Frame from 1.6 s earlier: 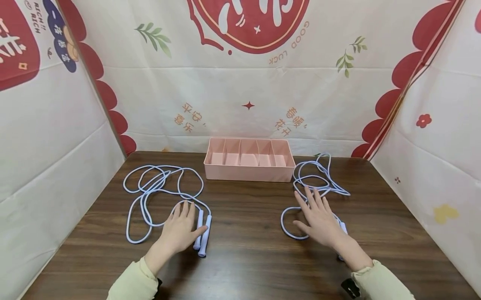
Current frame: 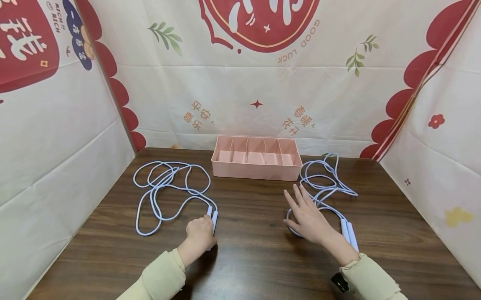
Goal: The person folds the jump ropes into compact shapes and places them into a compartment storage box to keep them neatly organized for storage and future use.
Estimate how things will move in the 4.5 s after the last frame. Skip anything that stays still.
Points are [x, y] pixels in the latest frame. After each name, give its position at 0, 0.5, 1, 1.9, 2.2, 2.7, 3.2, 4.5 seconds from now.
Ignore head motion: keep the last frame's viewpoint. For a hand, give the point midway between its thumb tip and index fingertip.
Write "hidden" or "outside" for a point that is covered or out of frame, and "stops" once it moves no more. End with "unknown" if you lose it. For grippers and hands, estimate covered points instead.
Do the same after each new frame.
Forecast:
light blue jump rope: [173, 188] [173, 188] [173, 188] [216, 209] [224, 208] [218, 194] [188, 179] [209, 195]
left hand: [218, 233] [211, 232] [208, 230] [223, 224] [231, 224] [225, 209] [201, 191] [205, 206]

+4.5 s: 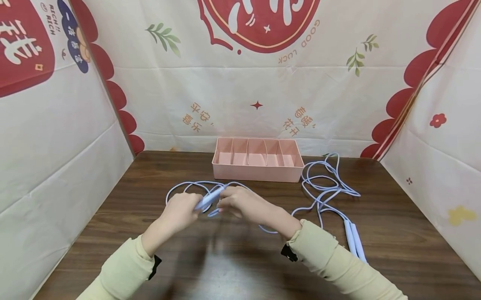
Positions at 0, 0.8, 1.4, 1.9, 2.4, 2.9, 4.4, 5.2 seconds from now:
light blue jump rope: [210, 198] [219, 202] [209, 198] [184, 180] [166, 173] [156, 171] [218, 217] [226, 228]
left hand: [207, 210] [215, 205] [208, 201] [189, 187] [172, 179] [162, 178] [203, 219] [223, 224]
right hand: [227, 211] [226, 201] [224, 203] [230, 205] [240, 204] [243, 210] [234, 183] [238, 178]

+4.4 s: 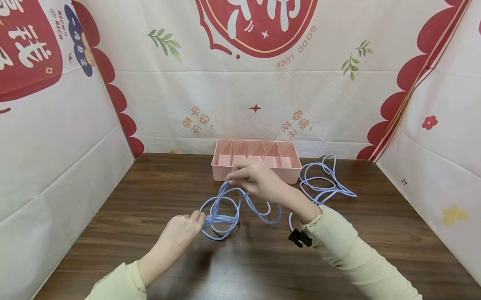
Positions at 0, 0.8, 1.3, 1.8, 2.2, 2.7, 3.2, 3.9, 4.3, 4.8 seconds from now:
light blue jump rope: [219, 217] [228, 227] [218, 207] [193, 187] [184, 178] [175, 175] [166, 172] [182, 183] [208, 203] [227, 224]
left hand: [204, 219] [225, 223] [208, 205] [196, 193] [190, 183] [183, 180] [175, 177] [183, 193] [199, 211] [214, 227]
right hand: [235, 183] [238, 179] [238, 194] [236, 202] [240, 202] [242, 209] [239, 217] [240, 228] [235, 226] [240, 210]

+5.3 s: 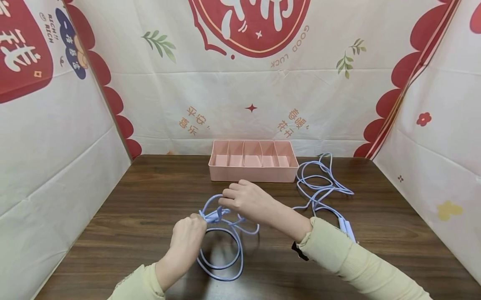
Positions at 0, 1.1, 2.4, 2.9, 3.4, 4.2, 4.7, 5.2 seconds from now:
light blue jump rope: [215, 218] [224, 243] [206, 188] [197, 180] [187, 178] [176, 175] [163, 177] [182, 194]
left hand: [203, 223] [203, 241] [203, 193] [194, 188] [185, 185] [176, 184] [160, 185] [177, 206]
right hand: [232, 205] [238, 193] [225, 191] [227, 198] [230, 200] [230, 204] [240, 211] [243, 203]

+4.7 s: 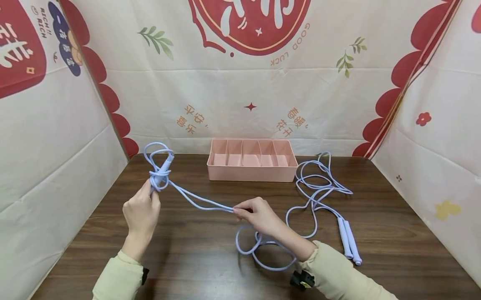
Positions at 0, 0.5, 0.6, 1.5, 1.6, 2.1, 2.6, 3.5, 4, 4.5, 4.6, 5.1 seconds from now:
light blue jump rope: [161, 178] [180, 194] [187, 200] [223, 236] [223, 236] [223, 216] [190, 183] [153, 173] [175, 192] [201, 214] [203, 216] [222, 240]
left hand: [158, 186] [175, 206] [181, 212] [217, 234] [218, 235] [216, 220] [189, 190] [153, 186] [171, 205] [197, 221] [197, 224] [208, 239]
right hand: [240, 212] [243, 204] [242, 198] [244, 172] [245, 173] [239, 181] [223, 206] [243, 214] [243, 213] [244, 160] [244, 157] [240, 163]

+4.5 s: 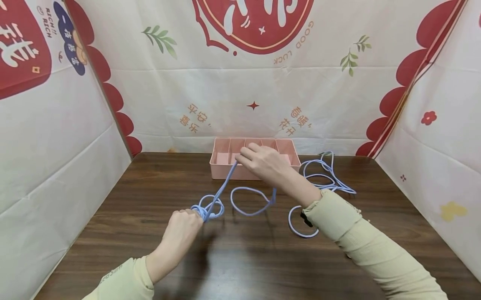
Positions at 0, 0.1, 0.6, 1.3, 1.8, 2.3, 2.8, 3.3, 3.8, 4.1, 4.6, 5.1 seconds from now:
light blue jump rope: [204, 212] [206, 215] [226, 239] [213, 190] [191, 180] [164, 174] [171, 183] [207, 209] [217, 235] [222, 246] [225, 240] [228, 246]
left hand: [200, 220] [201, 222] [212, 238] [214, 200] [196, 188] [172, 181] [167, 197] [198, 212] [206, 235] [207, 244] [215, 242] [219, 252]
right hand: [247, 159] [247, 156] [243, 162] [240, 192] [237, 201] [242, 208] [234, 213] [234, 179] [240, 177] [243, 178] [242, 174] [232, 174]

